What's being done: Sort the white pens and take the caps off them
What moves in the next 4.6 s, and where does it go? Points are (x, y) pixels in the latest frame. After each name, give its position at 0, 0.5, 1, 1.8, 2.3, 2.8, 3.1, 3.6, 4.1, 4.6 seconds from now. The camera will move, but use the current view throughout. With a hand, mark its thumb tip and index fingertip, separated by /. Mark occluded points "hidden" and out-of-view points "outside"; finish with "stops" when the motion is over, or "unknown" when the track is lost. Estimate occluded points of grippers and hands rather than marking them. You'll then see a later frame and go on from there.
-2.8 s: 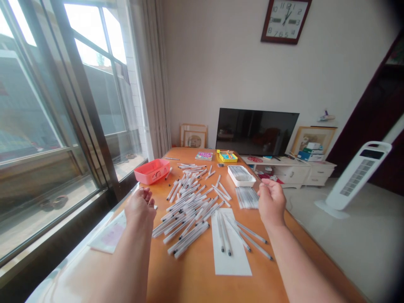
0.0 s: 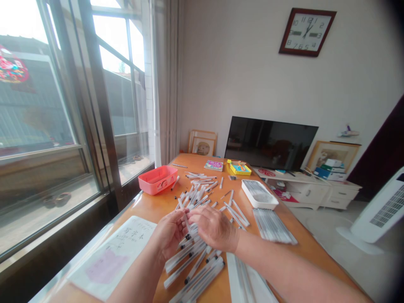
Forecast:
thin pen refill: hidden hidden hidden hidden hidden hidden (207, 182) (196, 183) (195, 185) (189, 194)
right hand: (200, 224)/(192, 220) (223, 196)/(223, 191) (223, 196)/(222, 195) (219, 194)/(213, 190) (219, 197)/(213, 193) (218, 196)/(213, 194) (212, 183)/(211, 184) (200, 172)/(202, 168) (199, 172)/(202, 167) (192, 180)/(191, 189)

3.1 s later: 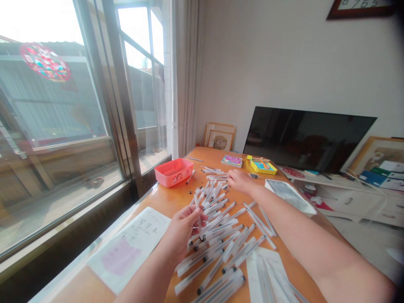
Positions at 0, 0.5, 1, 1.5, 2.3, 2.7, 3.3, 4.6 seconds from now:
white pen: (198, 214) (203, 215) (203, 213) (202, 208) (185, 209) (185, 211) (210, 214) (263, 267)
thin pen refill: (225, 178) (214, 180) (212, 183) (205, 191) hidden hidden hidden hidden
left hand: (204, 208)/(204, 210) (209, 214)/(211, 211) (210, 215)/(212, 214) (206, 214)/(210, 212) (189, 207)/(191, 203) (190, 206)/(193, 204) (214, 217)/(217, 215) (269, 278)/(270, 288)
right hand: (230, 180)/(230, 181) (219, 168)/(221, 163) (218, 167)/(222, 162) (209, 176)/(208, 185) (204, 184)/(203, 185) (200, 186)/(200, 187) (272, 211)/(270, 209) (283, 267)/(271, 253)

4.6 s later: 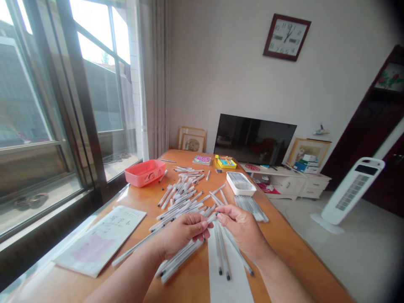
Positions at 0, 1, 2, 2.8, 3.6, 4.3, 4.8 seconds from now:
left hand: (210, 222)/(213, 231) (212, 230)/(210, 239) (211, 229)/(206, 240) (211, 231)/(206, 236) stops
right hand: (219, 215)/(216, 212) (219, 219)/(223, 229) (218, 218)/(222, 231) (216, 219)/(223, 232) (216, 215)/(223, 229) (217, 213)/(222, 227) (217, 213)/(218, 230)

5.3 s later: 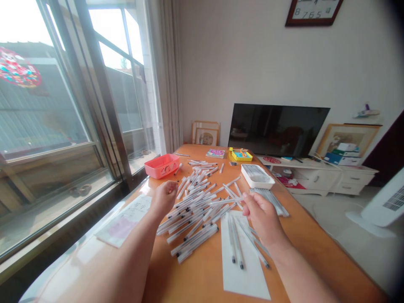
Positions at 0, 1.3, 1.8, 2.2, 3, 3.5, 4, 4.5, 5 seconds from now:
white pen: (240, 195) (243, 192) (243, 192) (243, 192) (219, 196) (219, 197) (211, 203) stops
left hand: (179, 186)/(179, 186) (182, 194)/(185, 191) (180, 195)/(182, 193) (191, 190)/(192, 183) (199, 192)/(198, 193) (198, 193)/(197, 193) (201, 191)/(200, 191) (208, 192)/(208, 191) (207, 191)/(207, 189)
right hand: (246, 194)/(247, 210) (245, 193)/(248, 210) (245, 194)/(248, 210) (247, 193)/(248, 209) (244, 197)/(241, 206) (237, 200)/(235, 205) (221, 213)/(219, 210) (220, 214)/(214, 213) (217, 215)/(213, 209)

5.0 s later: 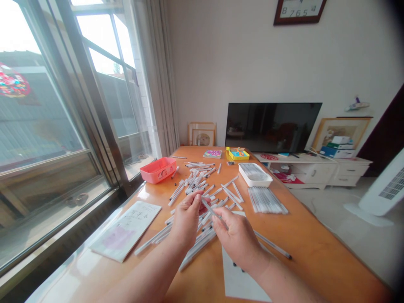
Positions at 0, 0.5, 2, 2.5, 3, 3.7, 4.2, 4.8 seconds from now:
white pen: (208, 207) (210, 207) (261, 185) hidden hidden hidden hidden hidden
left hand: (203, 194)/(204, 192) (199, 193)/(198, 191) (207, 200)/(206, 205) (204, 198)/(201, 204) (204, 199)/(202, 204) (200, 196)/(198, 202) (187, 189)/(185, 193) (166, 189)/(166, 192)
right hand: (215, 218)/(211, 213) (217, 216)/(214, 213) (259, 193)/(260, 195) (257, 200)/(256, 199) (258, 201)/(257, 204) (255, 201)/(255, 203) stops

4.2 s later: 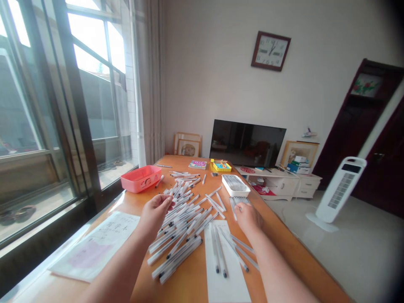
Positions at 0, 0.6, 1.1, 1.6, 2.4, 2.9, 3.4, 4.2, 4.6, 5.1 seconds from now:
white pen: hidden hidden hidden hidden hidden hidden (182, 193) (186, 190) (206, 214) (205, 213)
left hand: (176, 197)/(173, 202) (153, 198)/(151, 201) (162, 213)/(162, 213) (174, 220)/(177, 219) (172, 199)/(174, 198) unknown
right hand: (237, 207)/(237, 210) (237, 206)/(237, 211) (231, 212)/(233, 222) (227, 215)/(230, 224) (227, 213)/(228, 221) (227, 212)/(226, 219) (226, 212)/(226, 219) (225, 212)/(225, 220) (216, 221)/(214, 224) (221, 209)/(218, 215)

